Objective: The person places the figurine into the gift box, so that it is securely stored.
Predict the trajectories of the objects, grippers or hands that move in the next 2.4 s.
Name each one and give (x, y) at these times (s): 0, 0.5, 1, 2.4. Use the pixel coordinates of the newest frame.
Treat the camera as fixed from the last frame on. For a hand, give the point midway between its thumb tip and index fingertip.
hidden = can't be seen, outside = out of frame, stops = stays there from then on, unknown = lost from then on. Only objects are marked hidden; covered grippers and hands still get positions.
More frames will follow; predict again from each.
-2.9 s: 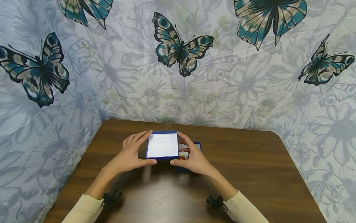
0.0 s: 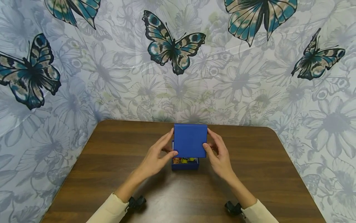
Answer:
blue gift box lid with white interior: (190, 141) (190, 140) (188, 140) (185, 152)
left hand: (171, 141) (170, 141) (171, 144) (169, 153)
right hand: (202, 137) (201, 138) (195, 144) (189, 152)

